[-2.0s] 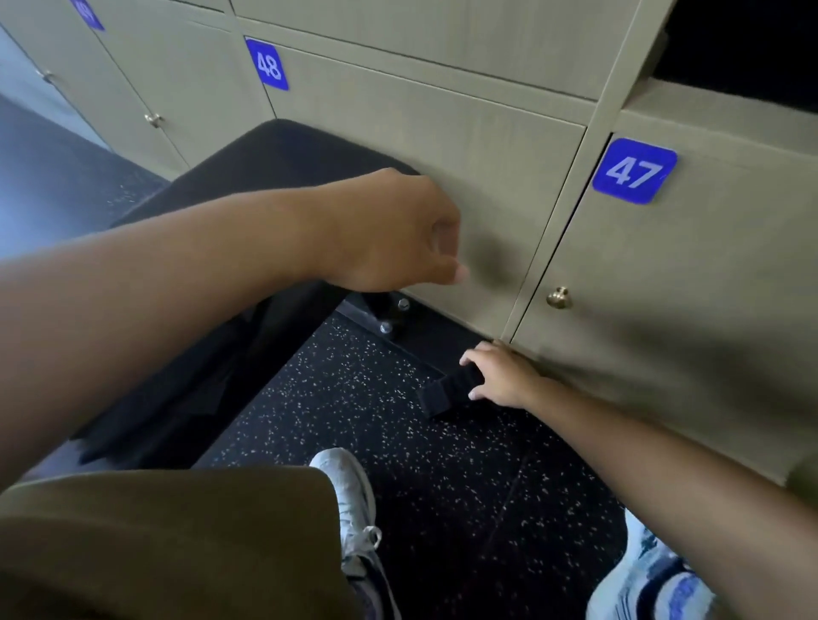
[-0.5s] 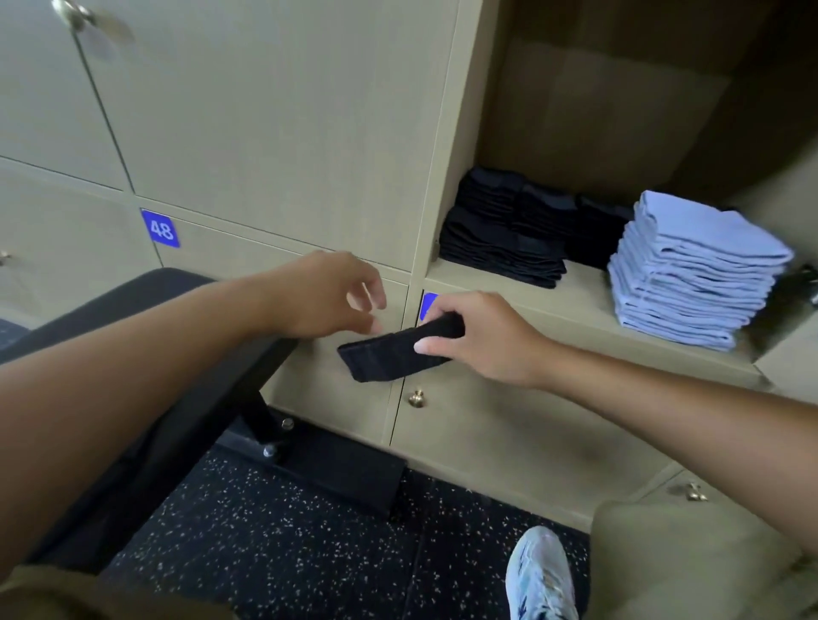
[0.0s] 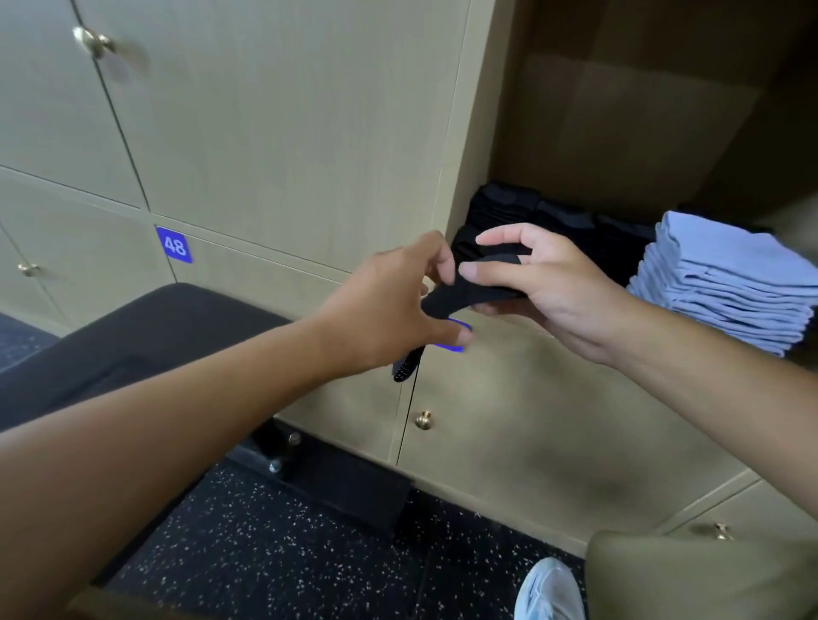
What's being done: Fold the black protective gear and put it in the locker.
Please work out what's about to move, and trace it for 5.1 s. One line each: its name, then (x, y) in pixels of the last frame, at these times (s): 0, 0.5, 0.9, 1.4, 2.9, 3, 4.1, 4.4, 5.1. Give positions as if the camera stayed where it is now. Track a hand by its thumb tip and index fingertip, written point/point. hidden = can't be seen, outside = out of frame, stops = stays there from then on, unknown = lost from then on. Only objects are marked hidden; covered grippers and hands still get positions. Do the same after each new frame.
narrow black strap with oval patch: (447, 297) (450, 292) (449, 257) (455, 265) (512, 250) (511, 250) (523, 264) (523, 264) hidden
plain black compression sleeve: (55, 527) (55, 527) (55, 527) (55, 527) (55, 527) (55, 527) (55, 527) (55, 527) (25, 476)
left hand: (475, 337)/(451, 283) (501, 269)/(468, 277) (478, 210)/(450, 254) (455, 266)/(453, 264) (420, 321)/(409, 312) (419, 320)/(408, 312) (235, 369)/(235, 352) (120, 406)/(119, 370) (77, 417)/(56, 418)
right hand: (461, 272)/(473, 244) (525, 203)/(505, 216) (440, 303)/(460, 260) (459, 324)/(479, 277) (510, 286)/(511, 255) (507, 286)/(509, 254) (388, 350)/(387, 331) (307, 376)/(305, 355) (235, 403)/(235, 377)

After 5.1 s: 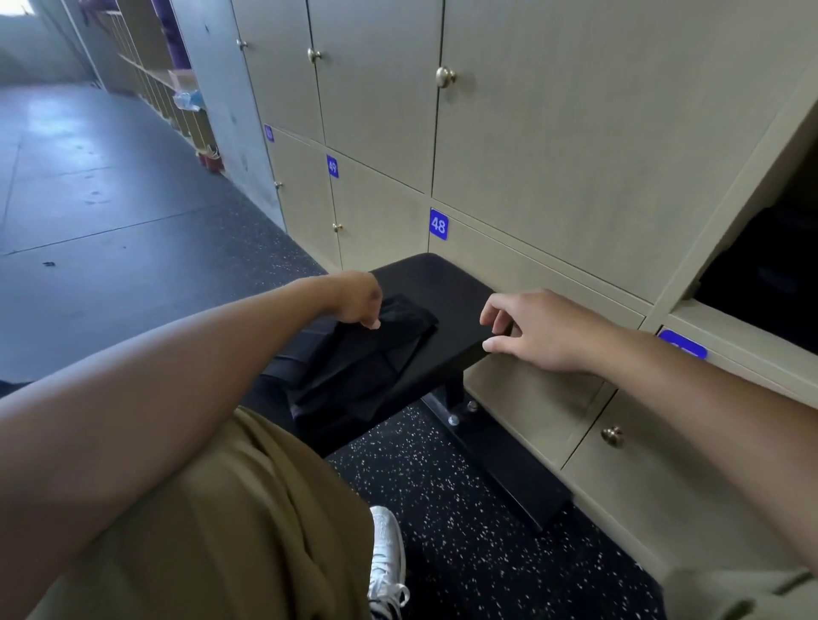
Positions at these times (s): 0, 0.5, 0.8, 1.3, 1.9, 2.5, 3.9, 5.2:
plain black compression sleeve: (377, 339) (402, 250) (422, 260) (436, 255) (529, 247) (535, 322) (550, 246) (724, 309)
wide black velcro wrap: hidden (354, 292) (373, 288) (378, 297) (386, 299) (390, 317) (390, 317) hidden
left hand: (378, 323)/(366, 320) (394, 227)/(382, 235) (416, 231)/(404, 235) (371, 287)/(360, 273) (383, 288)/(375, 277) (511, 228)/(515, 238) (450, 198)/(468, 196) (723, 231)/(704, 240)
right hand: (481, 344)/(483, 326) (436, 282)/(441, 274) (423, 224)/(426, 232) (462, 206)/(464, 217) (557, 182)/(554, 186) (540, 263)/(522, 249) (680, 278)/(662, 271) (727, 235)/(686, 214)

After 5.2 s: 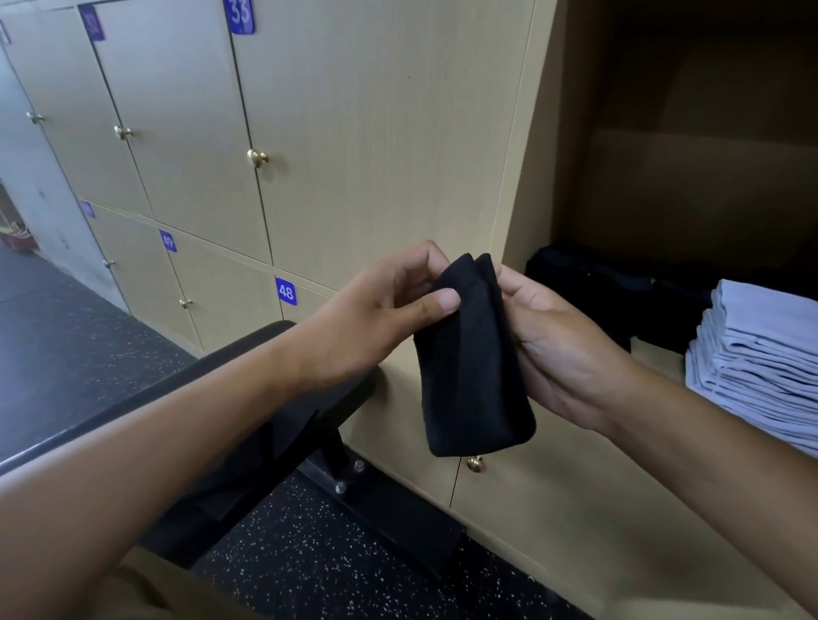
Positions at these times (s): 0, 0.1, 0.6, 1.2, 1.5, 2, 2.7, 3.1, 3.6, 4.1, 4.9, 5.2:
plain black compression sleeve: (473, 358) (482, 361) (504, 342) (588, 316) (613, 301) (688, 261) outside outside outside outside outside outside
left hand: (457, 295)/(449, 303) (458, 298)/(451, 306) (486, 285)/(470, 290) (553, 287)/(528, 275) (568, 283)/(562, 255) (677, 208)/(655, 198) (782, 226)/(789, 210) (810, 256)/outside (778, 286)/(783, 266) (775, 292)/(773, 273) (672, 258)/(679, 256) (564, 276)/(569, 273)
right hand: (466, 295)/(444, 278) (466, 293)/(444, 280) (546, 244)/(540, 266) (624, 298)/(606, 273) (635, 281)/(633, 263) (705, 251)/(731, 232) outside outside outside outside (766, 268)/(760, 259) (667, 267)/(677, 254)

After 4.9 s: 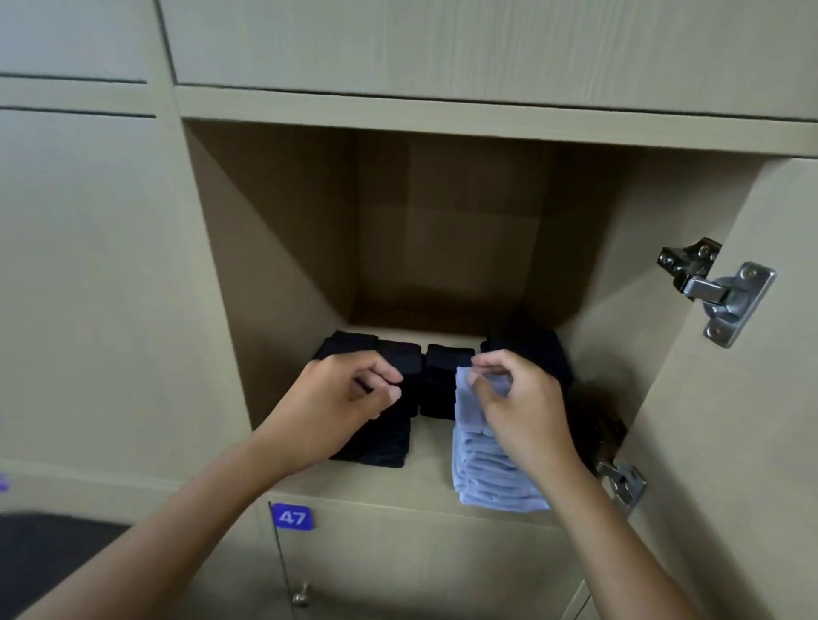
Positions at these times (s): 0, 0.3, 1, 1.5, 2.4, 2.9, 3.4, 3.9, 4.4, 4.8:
narrow black strap with rounded tab: hidden hidden hidden hidden outside outside outside (157, 573) (274, 556) (264, 583)
wide black velcro wrap: hidden hidden outside outside outside outside outside outside (173, 586) (185, 600)
left hand: (396, 390)/(402, 386) (300, 439)/(306, 433) outside outside outside outside outside (26, 584)/(37, 563) (212, 542)/(224, 523) (227, 554)/(232, 533)
right hand: (472, 373)/(469, 363) (396, 397)/(400, 384) (130, 595)/(136, 562) outside outside (55, 577)/(63, 578) (64, 568)/(77, 567) (196, 498)/(201, 494) (283, 494)/(295, 495) (240, 529)/(249, 509)

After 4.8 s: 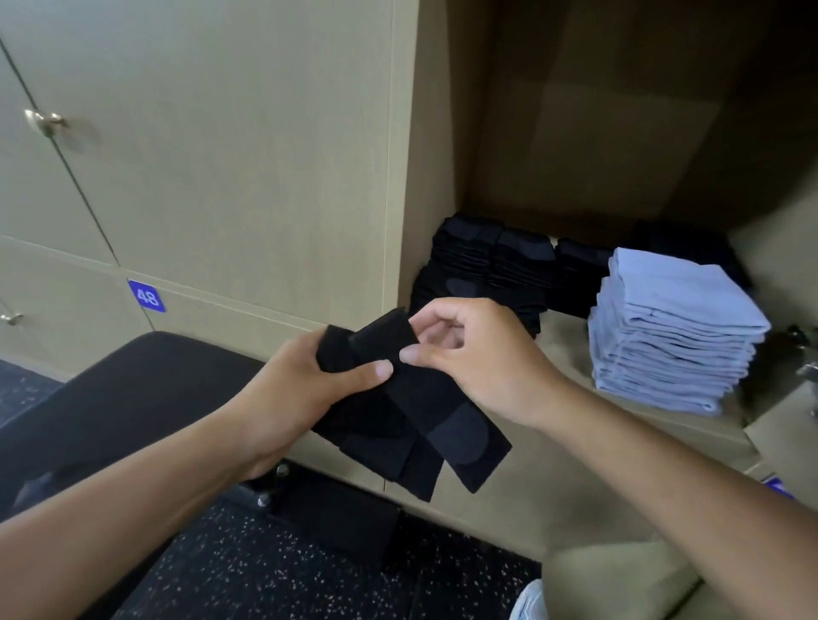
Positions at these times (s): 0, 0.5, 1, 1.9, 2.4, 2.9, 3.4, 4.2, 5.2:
narrow black strap with rounded tab: (428, 399) (385, 356) (454, 317) (473, 295) (470, 287) stops
wide black velcro wrap: (390, 454) (389, 418) (408, 421) (396, 424) (396, 386) (431, 334) (441, 303) (496, 275) (526, 236)
wide black velcro wrap: (360, 394) (339, 373) (374, 364) (370, 369) (356, 334) (337, 306) (369, 345) (418, 343) (416, 348)
left hand: (390, 368)/(385, 358) (376, 337)/(373, 337) (401, 345)/(392, 331) (392, 350)/(383, 337) (370, 318)/(369, 307) (338, 272)/(339, 273) (373, 307)/(393, 316) (425, 316)/(416, 313) (424, 322)/(420, 321)
right hand: (400, 351)/(405, 337) (370, 390)/(400, 349) (450, 337)/(461, 308) (467, 312)/(470, 283) (428, 329)/(438, 318) (467, 322)/(453, 322) (466, 323)/(465, 291) (515, 264)/(506, 245) (537, 237)/(542, 232)

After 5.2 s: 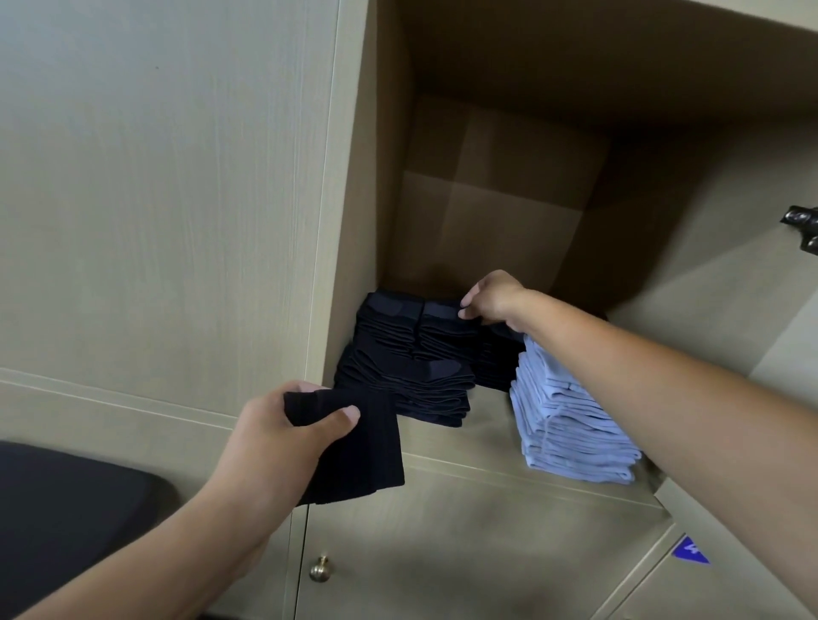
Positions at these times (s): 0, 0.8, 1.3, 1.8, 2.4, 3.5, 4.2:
wide black velcro wrap: (348, 444) (347, 396) (375, 415) (369, 400) (443, 332) (509, 314) (506, 330)
left hand: (355, 410)/(350, 408) (347, 406)/(334, 396) (369, 434)/(377, 407) (329, 370)/(333, 363) (367, 380)/(357, 369) (397, 419)/(403, 412) (358, 425)/(368, 431)
right hand: (458, 314)/(461, 309) (393, 344)/(359, 393) (380, 408)/(364, 386) (368, 400)/(399, 364) (456, 317)/(454, 302) (541, 311)/(519, 305) (499, 294)/(486, 295)

